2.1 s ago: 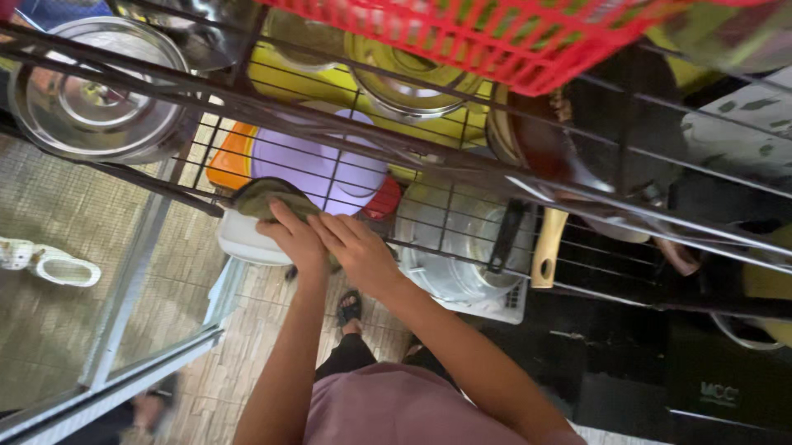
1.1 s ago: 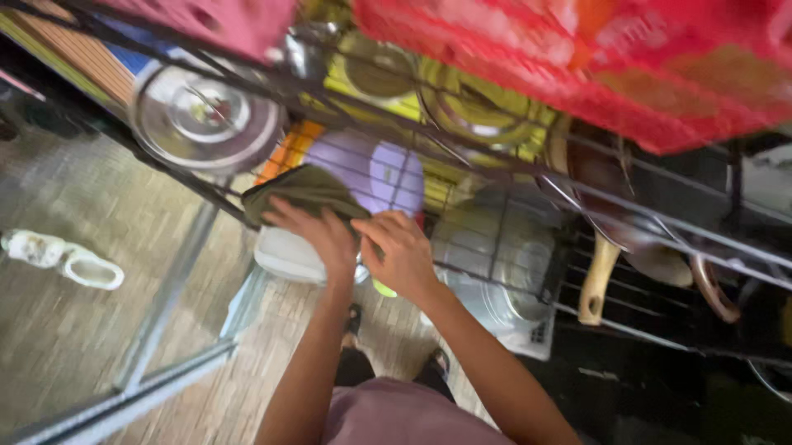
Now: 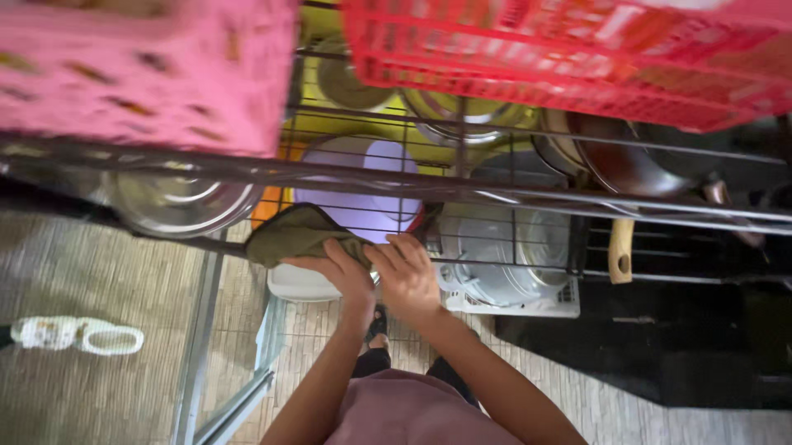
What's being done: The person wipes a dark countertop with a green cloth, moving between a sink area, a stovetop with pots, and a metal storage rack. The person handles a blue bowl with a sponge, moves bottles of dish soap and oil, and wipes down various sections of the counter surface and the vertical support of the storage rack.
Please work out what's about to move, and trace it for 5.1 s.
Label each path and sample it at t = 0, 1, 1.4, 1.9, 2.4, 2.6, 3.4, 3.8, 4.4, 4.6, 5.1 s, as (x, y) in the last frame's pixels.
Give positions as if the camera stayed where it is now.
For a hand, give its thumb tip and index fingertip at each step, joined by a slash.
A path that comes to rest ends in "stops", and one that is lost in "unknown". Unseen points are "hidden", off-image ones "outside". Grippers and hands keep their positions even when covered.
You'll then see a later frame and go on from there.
green and dark gray cloth: (303, 235) (389, 247) (474, 255) (504, 263) (502, 264) (523, 273) (784, 331) outside (780, 340) stops
left hand: (326, 242)/(285, 254) (355, 280)/(328, 256) (306, 236)/(294, 217) (449, 286)/(456, 256) (451, 290)/(471, 256) (490, 293)/(508, 281) outside outside outside (775, 345)/outside (757, 340)/(772, 315)
right hand: (382, 268)/(368, 246) (359, 258)/(361, 231) (452, 265)/(453, 246) (487, 272)/(479, 250) (475, 288)/(471, 263) (525, 312)/(528, 292) (736, 359)/(769, 367) (755, 385)/(770, 370) outside (776, 333)/outside (778, 347)/outside

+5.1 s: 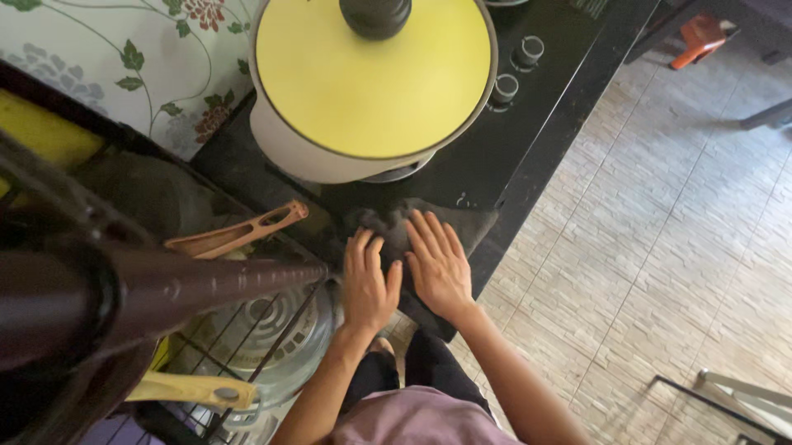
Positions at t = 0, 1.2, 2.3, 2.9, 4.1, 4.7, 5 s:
green and dark gray cloth: (406, 241) (497, 109) (453, 212) (426, 196) (489, 248) (433, 257) (441, 255)
left hand: (396, 261)/(381, 233) (486, 102)/(467, 65) (447, 233)/(424, 217) (405, 189)/(380, 180) (480, 259)/(480, 243) (405, 247)/(386, 245) (420, 239)/(405, 227)
right hand: (409, 252)/(410, 217) (512, 114)/(508, 84) (473, 222)/(463, 211) (433, 184)/(427, 164) (525, 247)/(510, 241) (457, 257)/(443, 239) (450, 259)/(435, 237)

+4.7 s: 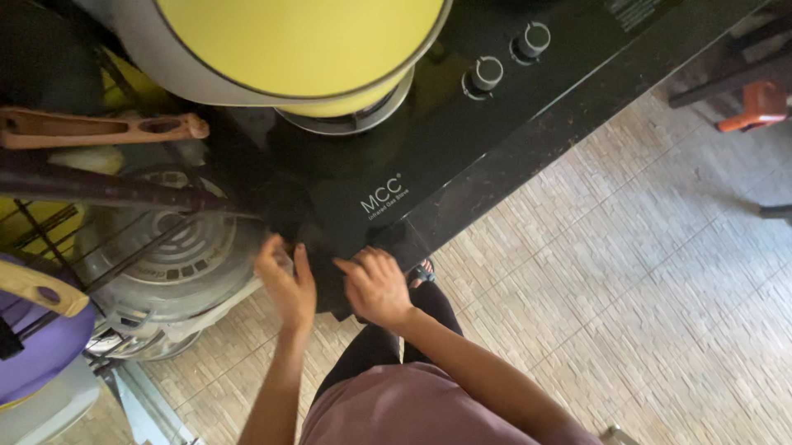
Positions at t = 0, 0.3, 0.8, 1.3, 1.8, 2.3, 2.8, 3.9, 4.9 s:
green and dark gray cloth: (327, 269) (337, 270) (466, 233) (603, 152) (575, 201) (596, 197) (687, 146) (749, 111) outside
left hand: (305, 249)/(288, 239) (324, 247)/(314, 229) (439, 203)/(428, 208) (591, 149)/(572, 135) (556, 195)/(535, 183) (575, 172)/(551, 166) (669, 127)/(650, 128) (744, 88)/(715, 80) outside/(785, 33)
right hand: (348, 279)/(338, 256) (344, 278)/(339, 251) (465, 210)/(455, 195) (616, 164)/(610, 135) (581, 203)/(568, 175) (584, 183)/(573, 170) (683, 124)/(675, 109) (740, 103)/(724, 82) outside

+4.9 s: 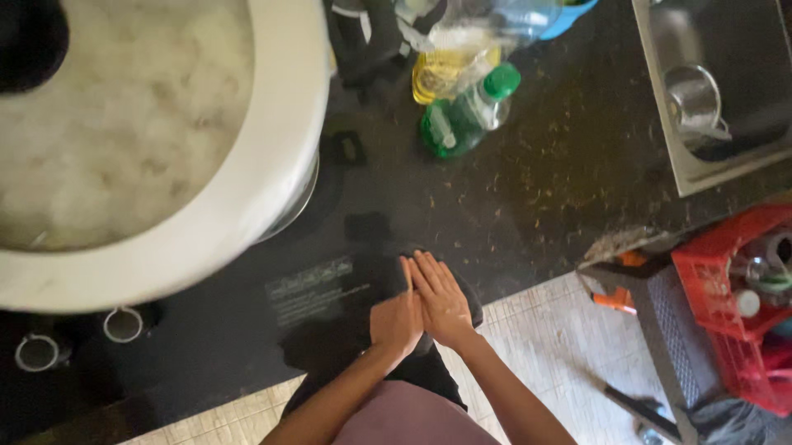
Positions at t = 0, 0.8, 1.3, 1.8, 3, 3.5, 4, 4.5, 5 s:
green and dark gray cloth: (427, 309) (412, 145) (418, 120) (436, 177) (511, 148) (546, 146) (592, 176) (498, 241) (508, 246)
left hand: (420, 294)/(402, 259) (400, 165)/(383, 153) (399, 123)/(384, 112) (419, 188)/(404, 160) (493, 146)/(474, 126) (540, 132)/(532, 103) (580, 193)/(582, 162) (483, 245)/(470, 221) (499, 255)/(483, 232)
right hand: (419, 294)/(412, 260) (390, 145)/(376, 118) (386, 84)/(378, 47) (407, 147)/(404, 111) (489, 131)/(476, 102) (542, 109)/(543, 81) (580, 167)/(590, 138) (475, 224)/(464, 194) (500, 243)/(493, 217)

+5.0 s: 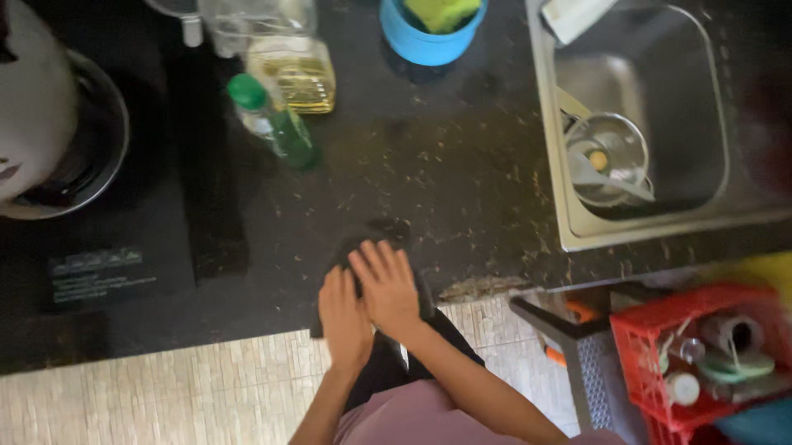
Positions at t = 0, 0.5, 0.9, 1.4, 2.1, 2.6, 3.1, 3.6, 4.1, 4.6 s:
green and dark gray cloth: (369, 287) (409, 156) (392, 78) (361, 41) (422, 151) (375, 215) (305, 271) (349, 255) (353, 240) (242, 291)
left hand: (359, 296)/(344, 270) (400, 145)/(390, 116) (380, 77)/(363, 48) (360, 55)/(337, 23) (432, 186)/(416, 160) (378, 238)/(357, 215) (285, 273)/(256, 257) (349, 268)/(321, 243) (364, 264)/(331, 216) (255, 310)/(211, 265)
right hand: (360, 283)/(350, 255) (406, 128)/(403, 94) (373, 40)/(366, 2) (338, 4)/outside (414, 128)/(398, 98) (361, 198)/(347, 168) (259, 238)/(251, 213) (345, 240)/(328, 215) (360, 261)/(337, 207) (257, 306)/(226, 255)

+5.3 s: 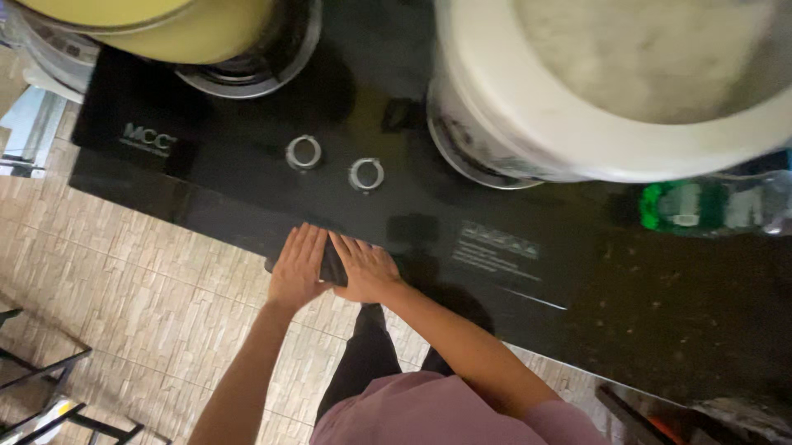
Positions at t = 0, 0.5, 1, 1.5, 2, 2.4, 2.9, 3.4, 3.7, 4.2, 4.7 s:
green and dark gray cloth: (332, 262) (331, 256) (431, 282) (394, 275) (271, 230) (164, 188) (85, 129) (126, 171) (234, 209) (351, 252) (398, 265)
left hand: (332, 287)/(323, 229) (331, 271)/(328, 220) (415, 281)/(435, 253) (379, 269)/(395, 243) (260, 233)/(266, 197) (156, 190)/(157, 153) (85, 155)/(71, 104) (118, 195)/(96, 145) (220, 222)/(222, 179) (336, 263)/(348, 214) (389, 292)/(403, 237)
right hand: (336, 293)/(338, 226) (327, 285)/(339, 223) (438, 309)/(446, 256) (406, 298)/(409, 245) (294, 247)/(283, 201) (183, 205)/(176, 156) (113, 152)/(76, 102) (146, 181)/(107, 145) (257, 225)/(231, 186) (358, 277)/(357, 223) (396, 263)/(414, 237)

